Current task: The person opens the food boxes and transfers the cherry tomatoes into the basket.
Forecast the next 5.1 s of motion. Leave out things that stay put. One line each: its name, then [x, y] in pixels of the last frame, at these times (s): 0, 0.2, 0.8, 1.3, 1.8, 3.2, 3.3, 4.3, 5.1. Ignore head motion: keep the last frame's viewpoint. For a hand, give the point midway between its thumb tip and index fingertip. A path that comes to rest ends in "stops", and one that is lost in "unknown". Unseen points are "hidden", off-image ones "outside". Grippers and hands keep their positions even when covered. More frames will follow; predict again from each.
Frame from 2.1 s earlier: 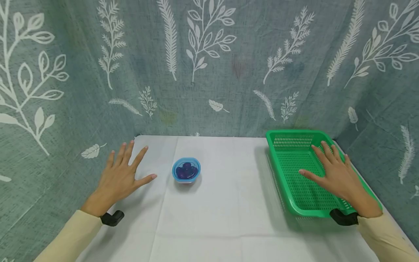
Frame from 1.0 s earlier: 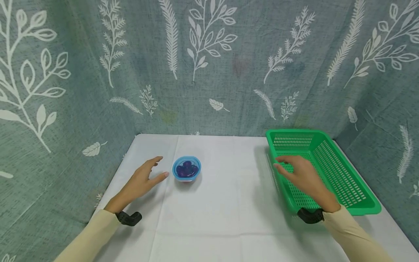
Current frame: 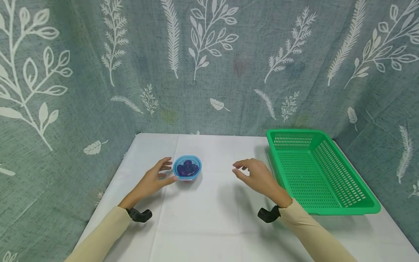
right hand: [225, 169] [217, 171] [194, 176] [185, 180] stops

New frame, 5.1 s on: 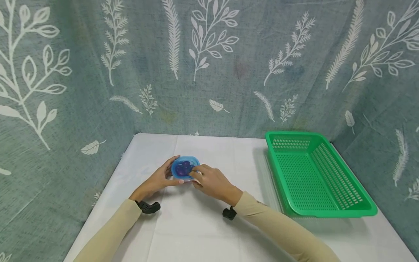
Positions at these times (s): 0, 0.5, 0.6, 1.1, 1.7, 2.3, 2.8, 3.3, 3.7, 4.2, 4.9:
blue plastic lid: [185, 168] [186, 167] [186, 167] [186, 167] [187, 166] [209, 154] [220, 152] [225, 156] stops
right hand: [184, 178] [188, 178] [187, 179] [184, 179] [186, 176] [208, 165] [218, 161] [223, 163] [225, 164] [227, 163] [206, 160]

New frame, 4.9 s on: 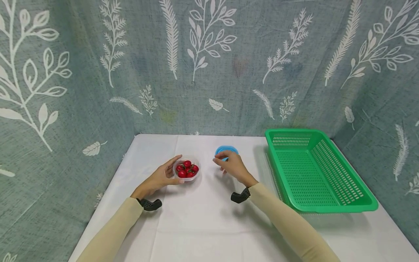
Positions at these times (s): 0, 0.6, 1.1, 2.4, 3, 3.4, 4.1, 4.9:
red cherry tomato: [183, 174] [183, 174] [183, 174] [181, 174] [182, 170] [188, 163] [205, 153] [233, 146]
right hand: [206, 159] [189, 163] [177, 171] [172, 177] [173, 172] [178, 164] [195, 156] [223, 148]

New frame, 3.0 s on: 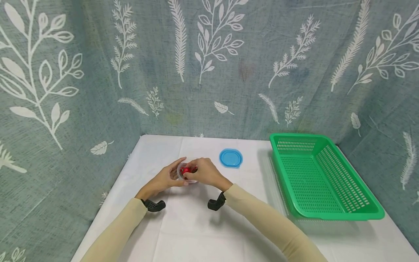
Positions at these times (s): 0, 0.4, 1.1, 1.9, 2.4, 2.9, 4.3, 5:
red cherry tomato: [187, 171] [193, 164] [210, 155] [238, 148] [255, 145] [271, 143] [284, 148] [282, 157]
right hand: [177, 172] [183, 165] [200, 157] [228, 150] [245, 147] [260, 144] [274, 149] [275, 148]

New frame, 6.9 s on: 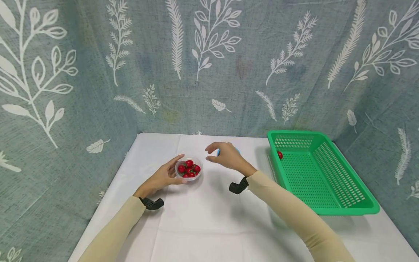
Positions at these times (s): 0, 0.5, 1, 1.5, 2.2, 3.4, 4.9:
red cherry tomato: [189, 164] [189, 164] [189, 164] [188, 165] [188, 164] [198, 156] [238, 143]
right hand: [198, 155] [186, 162] [180, 166] [179, 166] [177, 166] [187, 158] [228, 144]

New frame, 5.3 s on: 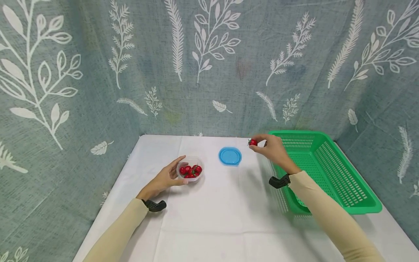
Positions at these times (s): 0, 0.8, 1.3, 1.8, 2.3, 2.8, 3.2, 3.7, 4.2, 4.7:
red cherry tomato: [253, 143] [281, 144] [291, 147] [293, 149] [288, 156] stops
right hand: [242, 145] [269, 144] [279, 148] [282, 150] [284, 147] [265, 143] [244, 143] [221, 144] [203, 156] [189, 168]

